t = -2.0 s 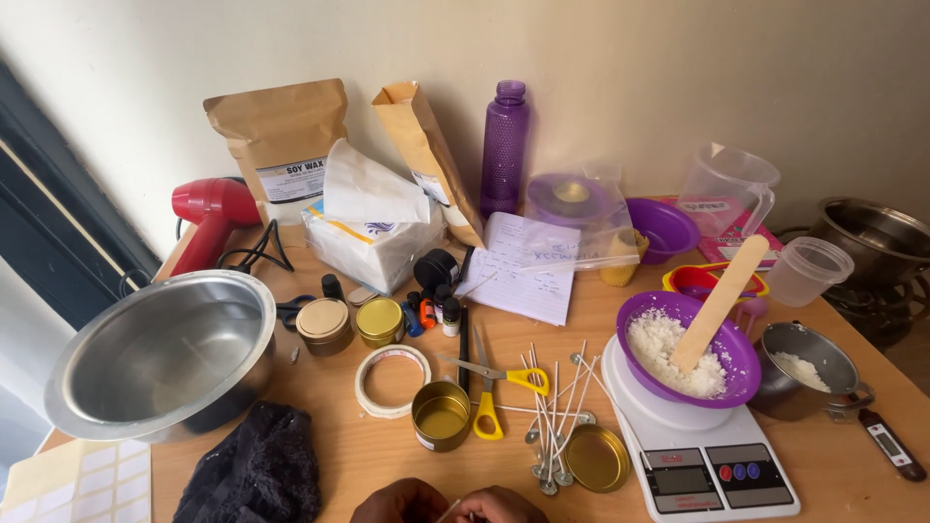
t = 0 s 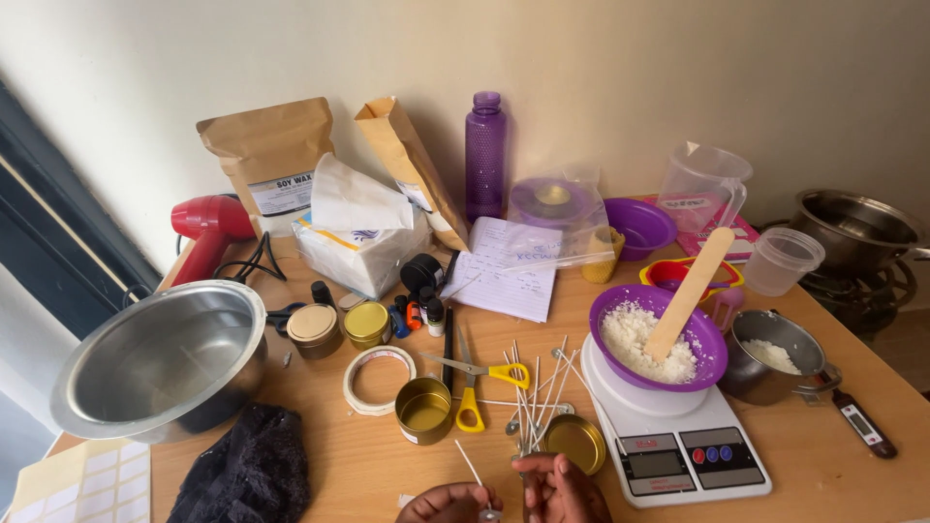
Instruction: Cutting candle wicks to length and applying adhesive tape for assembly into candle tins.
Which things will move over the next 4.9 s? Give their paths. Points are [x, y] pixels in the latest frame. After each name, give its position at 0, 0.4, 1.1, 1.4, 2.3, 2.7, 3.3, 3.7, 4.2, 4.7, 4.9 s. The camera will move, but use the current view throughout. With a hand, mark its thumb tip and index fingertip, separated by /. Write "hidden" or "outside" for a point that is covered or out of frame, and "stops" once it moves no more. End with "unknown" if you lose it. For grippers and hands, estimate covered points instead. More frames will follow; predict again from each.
short candle wick with metal tab: [474, 474] [428, 450] [366, 437] [361, 436] [368, 446] stops
long candle wick with metal tab: hidden hidden hidden hidden [525, 427] [517, 441] [396, 446] [304, 435] [349, 416] [364, 429] [370, 430]
bunch of white candle wicks: [533, 407] [533, 407] [533, 407] [533, 407] [537, 431] [529, 421] [505, 415] stops
left hand: [481, 496]/[492, 499] [440, 472]/[439, 473] [361, 449]/[366, 441] [371, 449]/[370, 448] unknown
right hand: [564, 461]/[517, 465] [546, 465]/[508, 486] [522, 478]/[505, 491] [483, 482]/[477, 480] [544, 468]/[545, 477] [527, 513]/[519, 511] [519, 518]/[524, 518] [461, 509]/[465, 513] [464, 515]/[466, 512] [464, 520]/outside [463, 508]/[469, 517]

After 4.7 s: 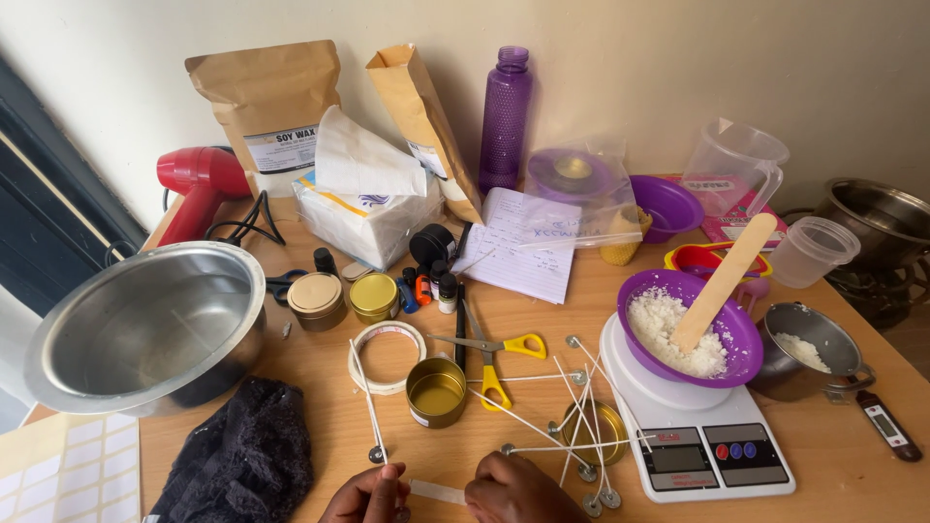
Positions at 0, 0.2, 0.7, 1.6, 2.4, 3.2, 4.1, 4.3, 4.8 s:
long candle wick with metal tab: [369, 407] [376, 408] [399, 410] [468, 261] [462, 293] [462, 283] [460, 272] [462, 270] [474, 268]
strip of white adhesive tape: [439, 493] [437, 494] [513, 453] [523, 308] [524, 307] [519, 310] [510, 313] [520, 302] [511, 311]
left hand: [389, 468]/[403, 470] [396, 469]/[407, 473] [416, 467]/[423, 461] [490, 317]/[487, 304] [506, 330]/[502, 320] [501, 327]/[496, 319] [494, 323]/[488, 309] [497, 323]/[492, 310] [500, 325]/[496, 312]
right hand: [476, 507]/[484, 514] [474, 493]/[481, 503] [519, 458]/[516, 455] [531, 329]/[520, 328] [528, 334]/[539, 328] [517, 342]/[529, 337] [514, 341]/[514, 331] [525, 333]/[527, 326] [512, 338]/[519, 326]

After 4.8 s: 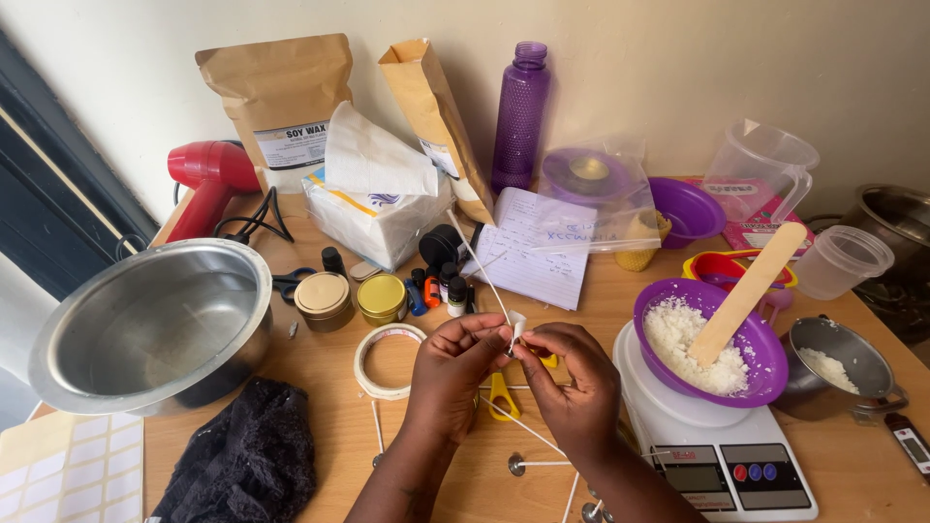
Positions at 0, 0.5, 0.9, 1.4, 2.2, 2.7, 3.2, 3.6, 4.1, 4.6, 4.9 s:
long candle wick with metal tab: [481, 273] [483, 271] [482, 270] [494, 269] [504, 279] [523, 290] [535, 312] [571, 304] [573, 293] [590, 302] [590, 309]
strip of white adhesive tape: [517, 327] [520, 319] [518, 320] [518, 317] [520, 321] [534, 333] [533, 337] [539, 336] [539, 338] [539, 347] [539, 349]
left hand: [506, 333]/[502, 319] [506, 333]/[501, 318] [504, 333]/[500, 318] [507, 333]/[502, 323] [499, 330]/[495, 317] [510, 337]/[511, 323] [511, 337]/[513, 325] [512, 339]/[512, 323] [512, 336]/[509, 325] [516, 337]/[521, 327] [516, 336]/[523, 332]
right hand: [518, 348]/[526, 337] [512, 354]/[519, 332] [513, 349]/[518, 333] [513, 350]/[519, 331] [523, 348]/[520, 333] [535, 341]/[540, 319] [521, 348]/[535, 316] [530, 342]/[537, 316] [542, 343]/[539, 328] [533, 346]/[537, 334] [536, 344]/[541, 336]

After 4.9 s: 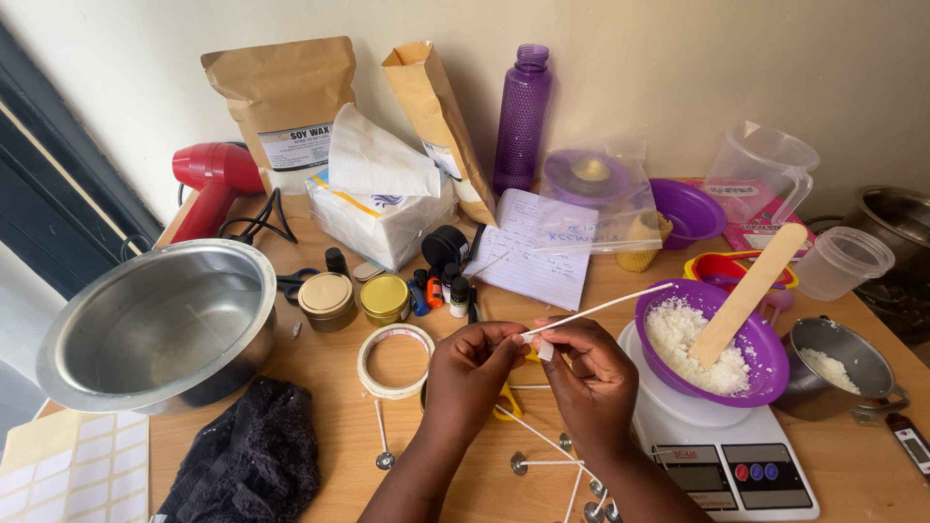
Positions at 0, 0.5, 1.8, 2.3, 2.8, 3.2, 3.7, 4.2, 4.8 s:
long candle wick with metal tab: [593, 309] [594, 303] [583, 284] [578, 284] [580, 292] [581, 291] [585, 307] [584, 308] [584, 296]
left hand: [519, 337]/[526, 332] [518, 348]/[533, 331] [537, 357]/[536, 339] [536, 354]/[538, 343] [524, 352]/[528, 352] [519, 351]/[527, 353] [520, 353]/[527, 355] [523, 358]/[528, 364] [550, 356]/[546, 355]
right hand: [538, 344]/[543, 336] [549, 338]/[555, 331] [552, 335]/[557, 328] [548, 338]/[552, 329] [543, 342]/[546, 333] [550, 340]/[550, 328] [557, 335]/[572, 320] [568, 331]/[594, 316] [571, 327]/[587, 312]

